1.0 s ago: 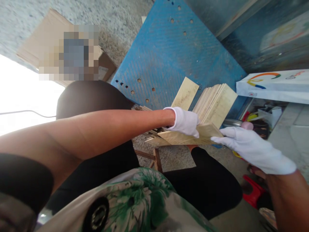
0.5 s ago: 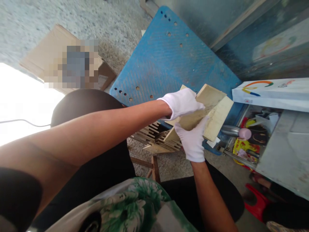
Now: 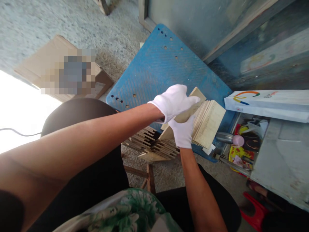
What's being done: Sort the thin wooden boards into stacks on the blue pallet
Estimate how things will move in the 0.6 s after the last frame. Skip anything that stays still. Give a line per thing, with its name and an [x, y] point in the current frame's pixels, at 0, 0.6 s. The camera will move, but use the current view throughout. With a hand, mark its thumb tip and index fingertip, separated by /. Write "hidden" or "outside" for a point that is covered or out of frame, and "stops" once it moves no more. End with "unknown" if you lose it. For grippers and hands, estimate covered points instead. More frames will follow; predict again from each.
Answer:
thin pale wooden board: [184, 115] [177, 117]
left hand: [197, 97]/[188, 98] [196, 81]/[189, 82]

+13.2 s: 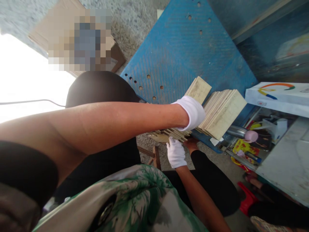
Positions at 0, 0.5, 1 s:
right hand: [169, 144]/[170, 139] [169, 142]/[168, 135] [162, 143]/[164, 141]

